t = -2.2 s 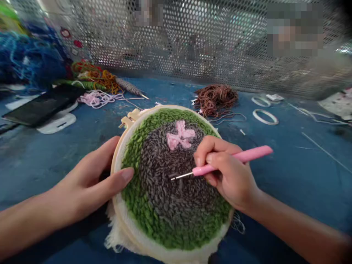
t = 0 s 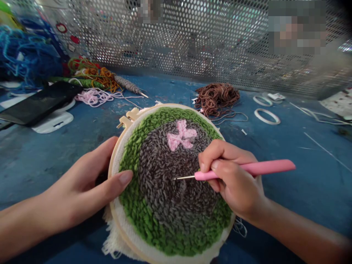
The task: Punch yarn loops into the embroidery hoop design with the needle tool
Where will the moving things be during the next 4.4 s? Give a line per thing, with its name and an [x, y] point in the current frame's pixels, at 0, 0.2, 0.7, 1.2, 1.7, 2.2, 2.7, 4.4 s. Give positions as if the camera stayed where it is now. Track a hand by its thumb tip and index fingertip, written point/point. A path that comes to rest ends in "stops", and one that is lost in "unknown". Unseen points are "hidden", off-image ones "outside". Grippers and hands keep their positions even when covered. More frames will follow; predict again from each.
pink-handled needle tool: [238, 171] [235, 171] [229, 189] [233, 159] [229, 160] [225, 166] [218, 169] [224, 156]
left hand: [134, 169]/[139, 151] [136, 171]/[142, 149] [126, 187]/[138, 153] [133, 171]/[141, 143] [136, 167]/[143, 145] [134, 168]/[142, 141] unknown
right hand: [209, 164]/[207, 176] [208, 164]/[205, 176] [189, 180]/[186, 192] [213, 153]/[214, 165] [207, 156]/[206, 165] [201, 160]/[201, 172] [189, 169]/[189, 182] [206, 151]/[206, 163]

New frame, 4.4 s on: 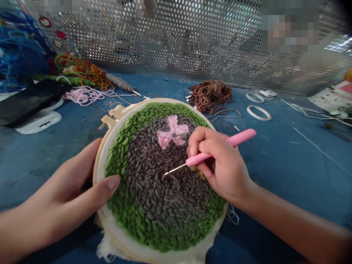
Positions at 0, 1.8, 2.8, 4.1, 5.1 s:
embroidery hoop with green and gray yarn design: [161, 177] [155, 180] [159, 178] stops
pink-handled needle tool: [212, 152] [205, 187] [226, 157] [218, 173] [203, 197]
left hand: [118, 180]/[127, 136] [113, 191]/[122, 140] [117, 180]/[131, 144] [118, 182]/[128, 140] unknown
right hand: [196, 148]/[195, 160] [176, 180]/[171, 188] [208, 150]/[207, 163] [185, 166]/[184, 176] [179, 181]/[176, 188]

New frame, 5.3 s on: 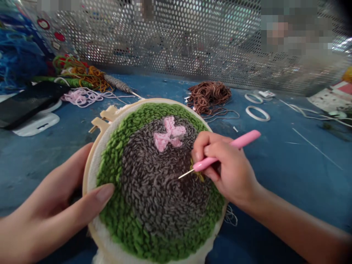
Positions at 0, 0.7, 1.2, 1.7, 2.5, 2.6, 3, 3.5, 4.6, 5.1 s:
embroidery hoop with green and gray yarn design: [156, 181] [157, 182] [158, 182] [153, 183] [155, 182] [157, 181] [156, 182] [159, 184] [159, 186] [159, 188]
pink-handled needle tool: [221, 154] [202, 208] [219, 163] [195, 203] [204, 184] [220, 165] [219, 160] [219, 155] [221, 152] [217, 160]
right hand: [199, 154]/[200, 166] [175, 184]/[167, 193] [198, 156]/[199, 170] [170, 182]/[165, 192] [179, 174]/[175, 186] [192, 161]/[191, 176] [196, 156]/[194, 169] [201, 148]/[201, 160] [203, 148]/[202, 159] [189, 157]/[186, 169]

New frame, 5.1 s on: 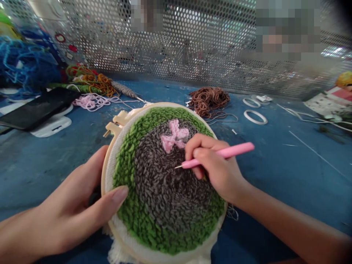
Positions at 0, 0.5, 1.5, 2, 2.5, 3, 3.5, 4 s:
pink-handled needle tool: [216, 156] [231, 155] [212, 176] [214, 153] [202, 177] [216, 171] [215, 156] [211, 164]
right hand: [191, 155]/[188, 165] [202, 152]/[201, 165] [184, 167]/[180, 176] [200, 146]/[199, 154] [178, 168]/[172, 177] [191, 163]/[188, 176] [201, 147]/[198, 158] [186, 160]/[182, 173]

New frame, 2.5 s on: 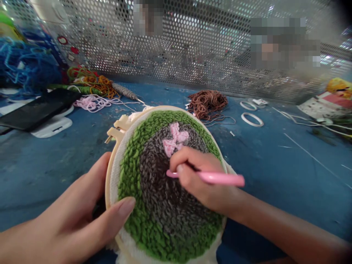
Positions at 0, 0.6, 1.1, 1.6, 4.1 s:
embroidery hoop with green and gray yarn design: [166, 185] [168, 184] [169, 184] [167, 183] [187, 179]
pink-handled needle tool: [203, 177] [217, 170] [216, 156] [212, 163] [241, 152]
right hand: [180, 168]/[175, 177] [192, 163]/[190, 175] [203, 148]/[200, 159] [188, 160]/[185, 172] [217, 144]/[213, 154]

